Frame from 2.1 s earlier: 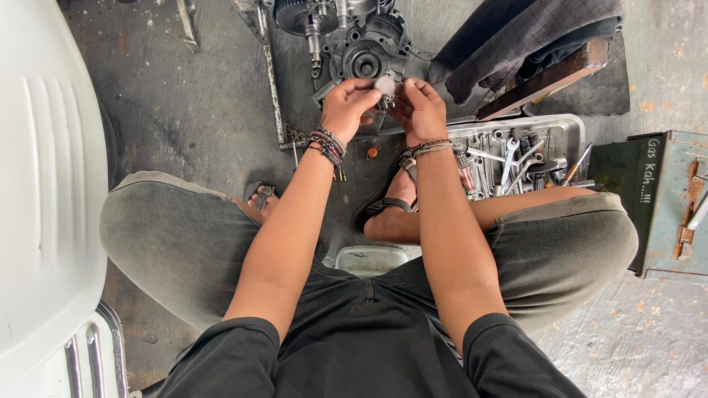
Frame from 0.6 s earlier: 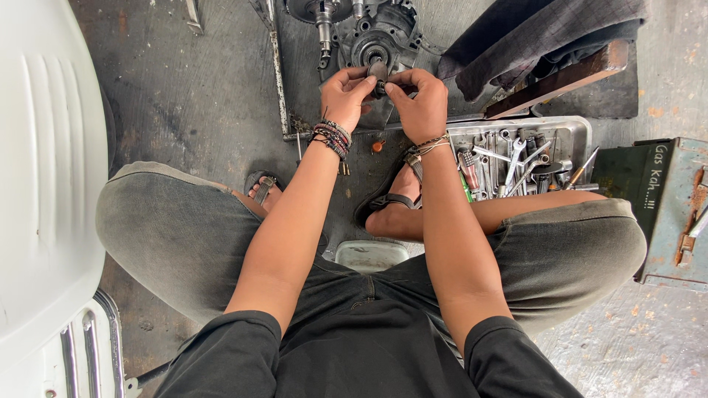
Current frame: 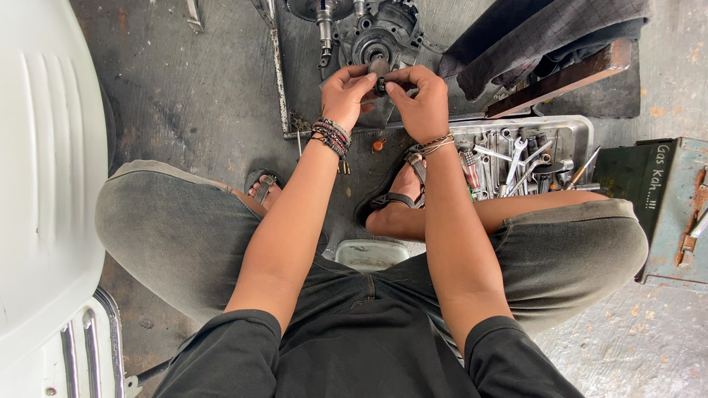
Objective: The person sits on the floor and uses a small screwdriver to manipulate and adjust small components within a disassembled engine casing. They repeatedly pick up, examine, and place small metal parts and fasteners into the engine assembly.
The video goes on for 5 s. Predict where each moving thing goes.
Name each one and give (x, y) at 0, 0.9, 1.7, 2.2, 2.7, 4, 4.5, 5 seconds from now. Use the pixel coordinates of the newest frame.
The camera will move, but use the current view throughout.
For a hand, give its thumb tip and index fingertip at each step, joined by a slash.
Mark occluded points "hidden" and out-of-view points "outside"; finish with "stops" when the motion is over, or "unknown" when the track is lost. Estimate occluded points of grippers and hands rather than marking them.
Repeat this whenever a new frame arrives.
small grey metal carburetor part: (379, 76) (379, 80) (369, 92) (331, 108) (334, 108) (382, 89) stops
orange plastic float: (377, 145) (377, 145) (377, 145) (376, 145) (375, 144) (416, 72) (403, 79) (402, 75)
left hand: (374, 75)/(373, 72) (375, 76)/(373, 74) (363, 88)/(363, 85) (326, 104)/(327, 105) (328, 106)/(329, 104) (375, 87)/(375, 85) (379, 88)/(379, 83) (380, 80)/(377, 83)
right hand: (390, 84)/(387, 77) (388, 91)/(388, 88) (395, 91)/(395, 89) (375, 144)/(388, 137) (375, 151)/(380, 144) (428, 68)/(415, 71) (409, 73)/(409, 74) (408, 68)/(407, 74)

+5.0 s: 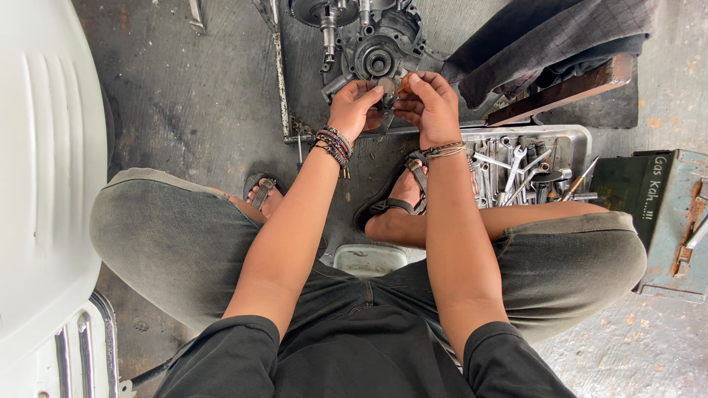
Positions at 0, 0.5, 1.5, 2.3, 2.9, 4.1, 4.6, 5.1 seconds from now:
small grey metal carburetor part: (387, 92) (387, 90) (389, 87) (385, 89) (384, 87) (380, 88) (374, 79) (374, 78)
left hand: (382, 86)/(379, 89) (381, 82)/(377, 86) (379, 90)/(382, 82) (372, 82)/(380, 83) (379, 84)/(379, 84) (376, 92)/(377, 84) (379, 91)/(367, 73) (381, 91)/(367, 73)
right hand: (411, 76)/(410, 81) (411, 75)/(410, 76) (420, 70)/(415, 72) (418, 69)/(412, 70) (407, 69)/(409, 68) (394, 80)/(401, 72) stops

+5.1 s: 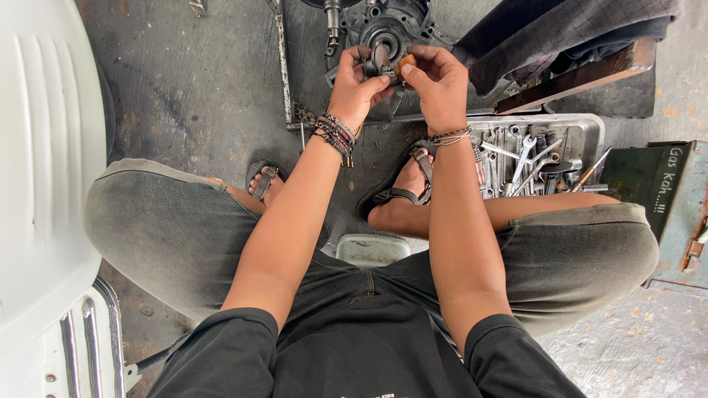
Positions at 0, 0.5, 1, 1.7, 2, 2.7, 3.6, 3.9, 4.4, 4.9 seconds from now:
small grey metal carburetor part: (379, 63) (383, 68) (388, 73) (385, 70) (385, 69) (384, 72) stops
orange plastic float: (406, 64) (404, 64) (400, 70) (410, 71) (409, 70) (408, 74) (402, 78) stops
left hand: (387, 77)/(372, 57) (388, 81)/(379, 61) (390, 87)/(385, 68) (385, 85)/(379, 66) (384, 83)/(376, 63) (383, 88)/(383, 63) stops
right hand: (404, 67)/(410, 52) (405, 63)/(406, 54) (401, 65)/(401, 63) (422, 69)/(409, 55) (412, 64)/(410, 52) (413, 80)/(407, 61) (408, 77)/(399, 63) stops

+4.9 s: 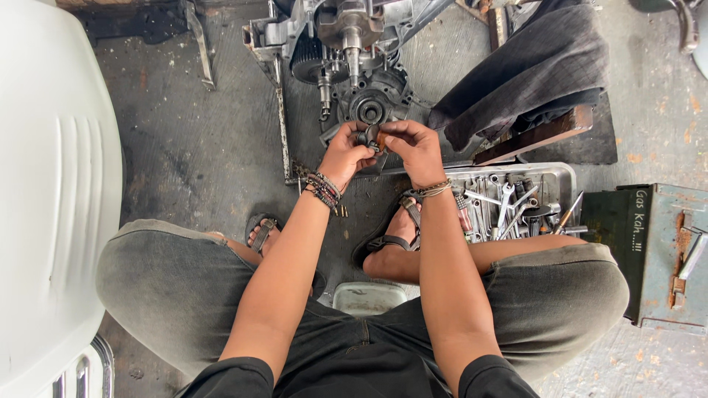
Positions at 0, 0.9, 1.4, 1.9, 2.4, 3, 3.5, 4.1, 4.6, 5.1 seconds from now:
small grey metal carburetor part: (368, 137) (371, 133) (372, 135) (369, 137) (367, 136) (365, 137) (355, 140) (343, 159) (340, 163) (336, 159)
orange plastic float: (382, 138) (388, 130) (385, 133) (380, 134) (377, 133) (374, 133) (364, 135) (353, 156) (349, 159) (344, 155)
left hand: (370, 151)/(367, 129) (372, 145)/(366, 121) (372, 146)/(367, 121) (375, 149)/(370, 128) (375, 147)/(370, 130) (372, 147)/(367, 132) (359, 146)/(354, 132) (347, 166)/(343, 151) (343, 169)/(340, 156) (339, 165)/(334, 152)
right hand: (387, 139)/(385, 126) (395, 134)/(399, 120) (388, 133)/(392, 121) (384, 133)/(388, 123) (380, 133)/(386, 123) (378, 131)/(383, 120) (375, 177)/(386, 187) (367, 195)/(376, 196) (364, 195)/(372, 197) (374, 189)/(379, 191)

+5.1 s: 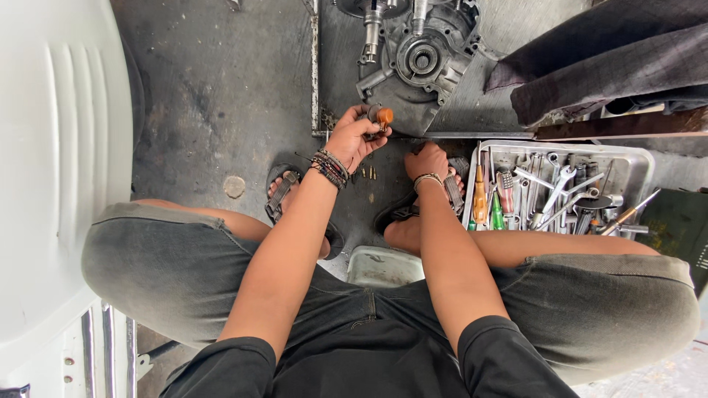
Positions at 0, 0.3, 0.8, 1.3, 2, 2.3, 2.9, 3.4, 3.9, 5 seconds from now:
small grey metal carburetor part: (374, 119) (375, 121) (378, 125) (376, 121) (382, 120) (389, 119) (393, 119) (449, 99) (490, 91) (497, 103)
orange plastic float: (385, 116) (386, 117) (388, 120) (386, 118) (393, 118) (401, 116) (405, 115) (463, 98) (506, 76) (507, 93)
thin metal pin: hidden hidden hidden hidden hidden hidden hidden hidden (521, 94) (541, 90)
left hand: (377, 127)/(373, 110) (378, 129)/(375, 112) (381, 132)/(378, 115) (379, 130)/(376, 113) (384, 128)/(380, 113) (393, 127)/(389, 111) (398, 127)/(394, 112) (451, 111)/(454, 81) (489, 101)/(504, 51) (493, 114)/(515, 71)
right hand: (412, 156)/(417, 158) (403, 163)/(410, 164) (403, 159)/(410, 163) (405, 160)/(413, 162) (405, 161)/(412, 163) (403, 159)/(409, 162) (407, 159)/(414, 158) (474, 125)/(475, 120) (530, 96)/(527, 94) (552, 90)/(544, 88)

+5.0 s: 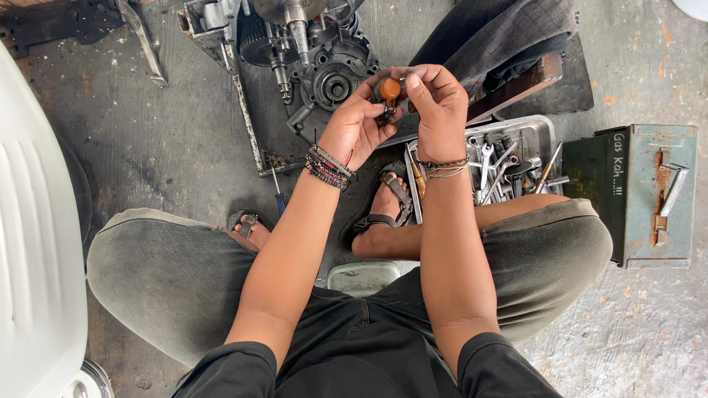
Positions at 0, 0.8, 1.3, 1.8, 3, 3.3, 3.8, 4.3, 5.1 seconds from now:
small grey metal carburetor part: (385, 99) (385, 98) (384, 98) (369, 87) (361, 83) (361, 83) (352, 92) (353, 92) (344, 86)
orange plastic float: (389, 90) (391, 88) (388, 88) (370, 70) (363, 66) (362, 66) (353, 76) (354, 78) (346, 68)
thin metal pin: (404, 78) (404, 75) (405, 75) (391, 80) (371, 88) (371, 88) (361, 96) (362, 96) (357, 86)
left hand: (383, 108)/(390, 73) (384, 108)/(392, 72) (380, 104)/(391, 72) (360, 78)/(371, 55) (349, 62)/(357, 45) (344, 59)/(357, 45) (339, 57)/(348, 54) (339, 59)/(349, 54) (324, 56)/(337, 49)
right hand: (410, 76)/(407, 77) (412, 73)/(410, 73) (415, 73)/(413, 72) (400, 77)/(399, 77) (380, 81)/(379, 86) (381, 82)/(379, 92) (369, 86)/(370, 97) (370, 85)/(370, 99) (364, 92)/(364, 82)

